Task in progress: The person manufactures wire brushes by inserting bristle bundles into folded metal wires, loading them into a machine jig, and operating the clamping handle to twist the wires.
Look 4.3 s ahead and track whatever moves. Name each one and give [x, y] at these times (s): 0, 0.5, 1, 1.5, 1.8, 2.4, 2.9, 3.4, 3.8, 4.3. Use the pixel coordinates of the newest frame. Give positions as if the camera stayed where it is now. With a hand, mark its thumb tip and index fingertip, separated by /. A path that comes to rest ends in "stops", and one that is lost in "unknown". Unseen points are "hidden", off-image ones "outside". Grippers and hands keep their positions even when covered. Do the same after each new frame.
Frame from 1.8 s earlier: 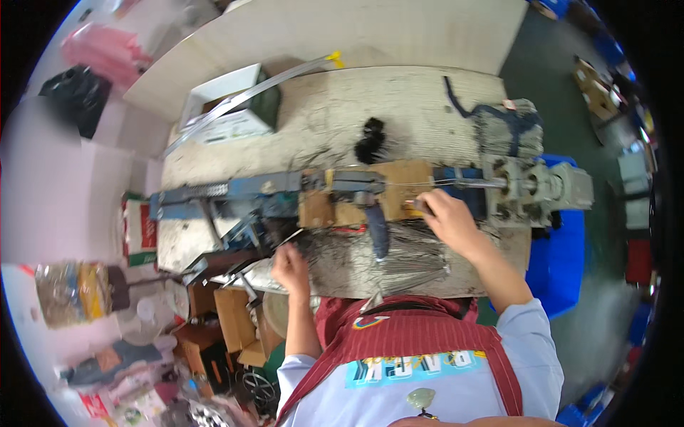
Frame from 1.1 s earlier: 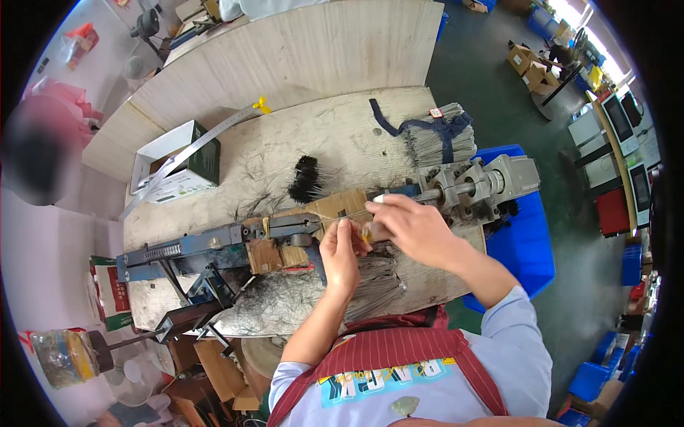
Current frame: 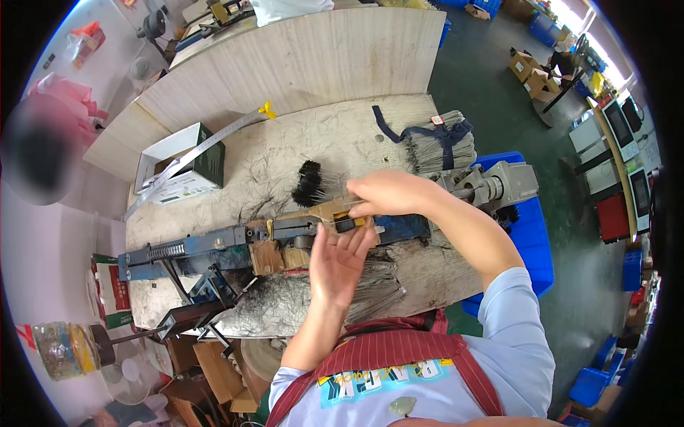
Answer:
cloth-wrapped clamping handle: [323, 264] [323, 264] [323, 264] [323, 264] [323, 264] [336, 265] [326, 257] [296, 271] [313, 269] [317, 266]
flat metal comb blade: [348, 201] [339, 224] [352, 214] [360, 227] [364, 234] hidden hidden hidden [357, 241] [399, 274]
folded metal brush wire: [326, 219] [326, 219] [326, 219] [326, 219] [326, 219] [326, 219] [326, 219] [334, 177] hidden hidden
black bristle bundle: [344, 224] [338, 221] [340, 222] [344, 220] [344, 220] [344, 220] [344, 220] [314, 176] hidden hidden
left hand: [321, 226]/[350, 220] [310, 232]/[340, 225] [313, 233]/[342, 226] [339, 237]/[352, 231] [355, 276]/[357, 262] [221, 350]/[223, 353] [351, 299]/[339, 280] [287, 282]/[288, 276] [320, 293]/[315, 284] [307, 295]/[301, 282]
right hand: [361, 211]/[361, 197] [356, 235]/[359, 226] [372, 230]/[365, 209] [375, 235]/[361, 208] [386, 250]/[379, 232] [336, 295]/[346, 268] [360, 285]/[363, 265] [361, 184]/[363, 184] [371, 239]/[375, 235] [400, 283]/[405, 277]

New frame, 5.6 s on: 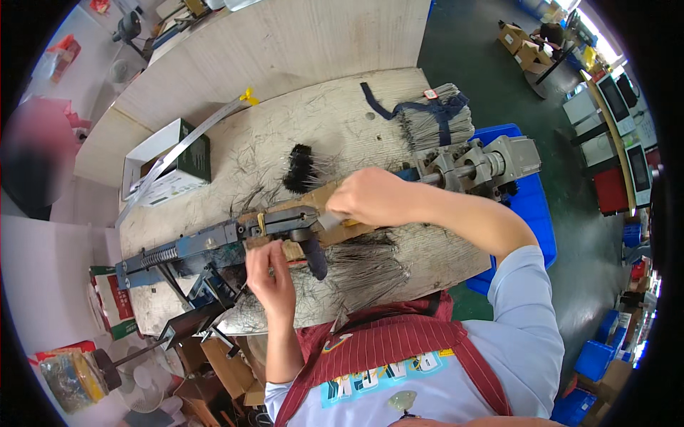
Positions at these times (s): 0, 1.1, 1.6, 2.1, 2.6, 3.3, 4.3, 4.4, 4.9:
cloth-wrapped clamping handle: [314, 256] [328, 257] [322, 257] stops
yellow bristle jig: [351, 222] [351, 222] [351, 222] [362, 230] [402, 220] [353, 192] [334, 209] stops
flat metal comb blade: [329, 220] [321, 215] [339, 249] [376, 220] [420, 208] [350, 175] [352, 167] [345, 191] [347, 184]
folded metal brush wire: [318, 215] [309, 215] [341, 207] stops
black bristle bundle: hidden hidden hidden [255, 285] [283, 259] [338, 208] stops
left hand: [279, 247]/[279, 242] [357, 261]/[357, 266] [341, 275]/[322, 265] [250, 288]/[261, 290] [355, 256]/[366, 269] [337, 212]/[354, 219] [303, 222]/[339, 208] [301, 223]/[334, 207] [306, 225]/[340, 209]
right hand: [342, 214]/[344, 208] [327, 215]/[332, 212] [352, 256]/[350, 242] [377, 226]/[375, 214] [408, 217]/[401, 209] [364, 190]/[363, 181] [365, 188]/[357, 175] [366, 202]/[359, 189] [368, 193]/[368, 185]

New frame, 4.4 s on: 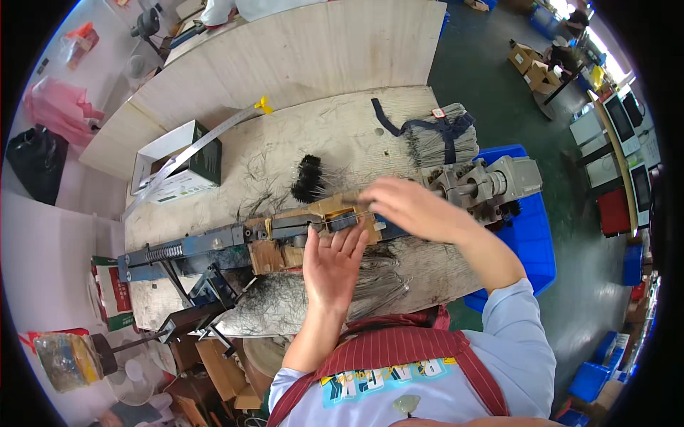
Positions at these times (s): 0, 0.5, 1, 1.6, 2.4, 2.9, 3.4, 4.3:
cloth-wrapped clamping handle: [326, 260] [326, 260] [326, 260] [326, 260] [342, 259] [302, 255] [319, 266] [319, 266]
yellow bristle jig: [341, 219] [344, 217] [336, 219] [358, 232] stops
flat metal comb blade: [354, 201] [356, 194] [361, 213] [367, 235] [369, 224] [371, 218] [323, 178] [401, 265]
folded metal brush wire: [343, 218] [343, 218] [343, 218] [343, 218] [343, 218] [365, 209] [330, 169] hidden
black bristle bundle: [342, 221] [345, 217] [337, 219] [345, 214] [345, 214] [349, 212] [318, 164] hidden
left hand: [310, 228]/[342, 215] [314, 231]/[347, 218] [308, 230]/[343, 224] [363, 256]/[364, 243] [238, 327]/[231, 330] [293, 277]/[286, 270] [303, 280]/[295, 270] [378, 277]/[378, 266]
right hand: [373, 213]/[368, 200] [375, 204]/[376, 196] [369, 239]/[357, 212] [387, 242]/[379, 224] [338, 291]/[351, 269] [387, 215]/[386, 206] [345, 182]/[344, 180] [408, 269]/[405, 261]

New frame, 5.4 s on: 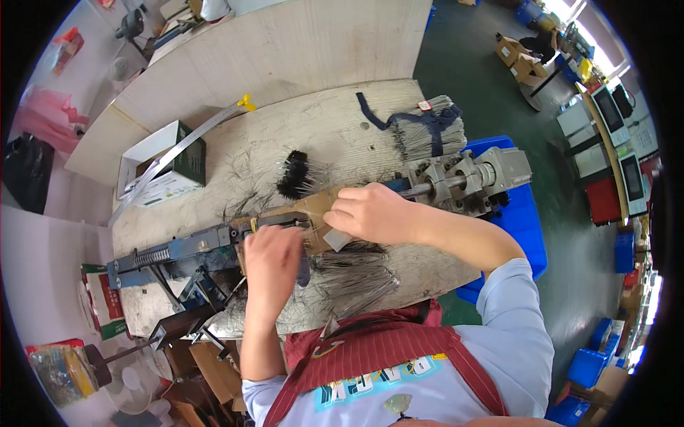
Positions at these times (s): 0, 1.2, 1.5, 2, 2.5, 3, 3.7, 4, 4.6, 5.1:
yellow bristle jig: [344, 230] [344, 230] [344, 230] [348, 227] [372, 250] [363, 212] [336, 211] [340, 218] [322, 220] [326, 219]
flat metal comb blade: [337, 239] [308, 215] [324, 218] [348, 222] [391, 240] [377, 210] [335, 202] [335, 199] [338, 202] [341, 204]
folded metal brush wire: [312, 216] [298, 223] [323, 218] stops
black bristle bundle: hidden hidden hidden [249, 296] [255, 299] [337, 210] [330, 215] [333, 218] [323, 220] [326, 219]
left hand: [300, 240]/[298, 240] [332, 272]/[332, 279] [347, 269]/[333, 266] [252, 297]/[261, 298] [261, 298]/[273, 305] [337, 214]/[352, 223] [328, 220]/[347, 228] [322, 220]/[342, 217] [294, 233]/[324, 220] [304, 234]/[327, 213]
right hand: [344, 225]/[341, 218] [321, 221]/[328, 219] [342, 271]/[341, 257] [358, 225]/[353, 218] [380, 246]/[378, 236] [378, 212]/[375, 195] [340, 212]/[341, 201] [343, 213]/[345, 204] [344, 231]/[347, 221] [363, 206]/[368, 199]

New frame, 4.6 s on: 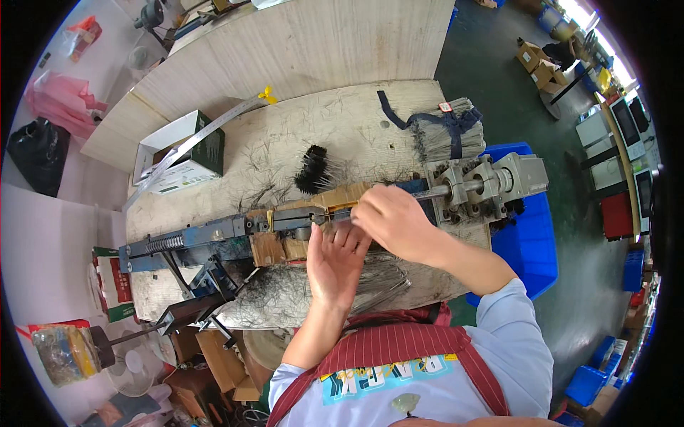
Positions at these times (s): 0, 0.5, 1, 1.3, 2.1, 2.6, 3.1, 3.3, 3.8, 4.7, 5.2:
cloth-wrapped clamping handle: [325, 257] [325, 257] [325, 257] [325, 257] [325, 257] [325, 257] [344, 268] [334, 255] [300, 262] [310, 263] [319, 263]
yellow bristle jig: [339, 215] [343, 214] [344, 213] [343, 214] [354, 217] stops
flat metal comb blade: [356, 198] [359, 200] [359, 199] [358, 202] [366, 202] [367, 268] [362, 296] [358, 246] [324, 184] [431, 225] [351, 234]
metal cutter lever: [221, 328] [221, 328] [221, 328] [221, 328] [221, 328] [200, 342] [220, 331] stops
folded metal brush wire: [336, 213] [336, 213] [336, 213] [336, 213] [336, 213] [336, 213] [336, 213] [336, 213] [332, 165] hidden hidden
folded metal brush wire: hidden hidden hidden hidden hidden hidden hidden hidden hidden [418, 227] [347, 212]
black bristle bundle: [340, 215] [343, 214] [344, 212] [343, 213] [350, 208] [350, 208] [350, 208] [350, 208] [318, 161] hidden hidden
left hand: [311, 226]/[341, 216] [320, 227]/[345, 209] [323, 228]/[344, 213] [321, 227]/[344, 221] [371, 241]/[362, 223] [206, 348]/[221, 348] [283, 318]/[266, 311] [343, 283]/[338, 261] [284, 270]/[289, 268] [371, 252]/[375, 243] [332, 221]/[330, 221]
right hand: [360, 227]/[363, 218] [380, 203]/[386, 197] [377, 202]/[383, 195] [376, 216]/[378, 206] [390, 228]/[378, 199] [364, 279]/[369, 264] [351, 300]/[363, 271] [363, 251]/[367, 236] [345, 180]/[347, 178] [434, 220]/[436, 215] [366, 218]/[365, 209]

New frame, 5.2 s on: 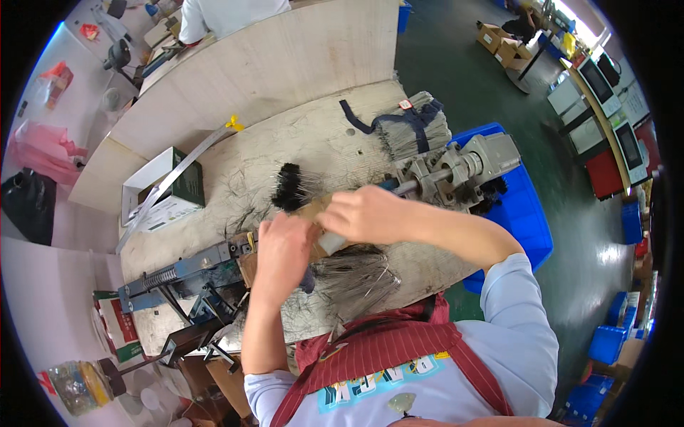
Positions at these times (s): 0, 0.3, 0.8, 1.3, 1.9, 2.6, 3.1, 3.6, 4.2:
cloth-wrapped clamping handle: [307, 280] [307, 280] [311, 267] [313, 268] [308, 268] stops
yellow bristle jig: [338, 228] [338, 228] [338, 228] [338, 228] [338, 228] [359, 247] [360, 213] [331, 200] [337, 219]
flat metal comb blade: [331, 242] [304, 223] [304, 231] [300, 226] [335, 232] [374, 238] [377, 208] [326, 188] [330, 205]
folded metal brush wire: [316, 221] [293, 226] [291, 228] [288, 225] [312, 222] stops
black bristle bundle: hidden hidden hidden hidden hidden [251, 311] [337, 213] [328, 216] [330, 221]
left hand: [311, 232]/[309, 233] [272, 266]/[272, 263] [316, 260]/[313, 256] [334, 269]/[341, 274] [329, 288]/[314, 279] [255, 309]/[269, 316] [336, 216]/[351, 224] [328, 222]/[345, 231] [313, 226]/[337, 215]
right hand: [343, 224]/[341, 216] [318, 226]/[322, 222] [316, 231]/[320, 225] [317, 229]/[319, 226] [341, 256]/[339, 242] [367, 243]/[365, 234] [374, 214]/[371, 197] [341, 194]/[339, 186] [339, 215]/[340, 204]

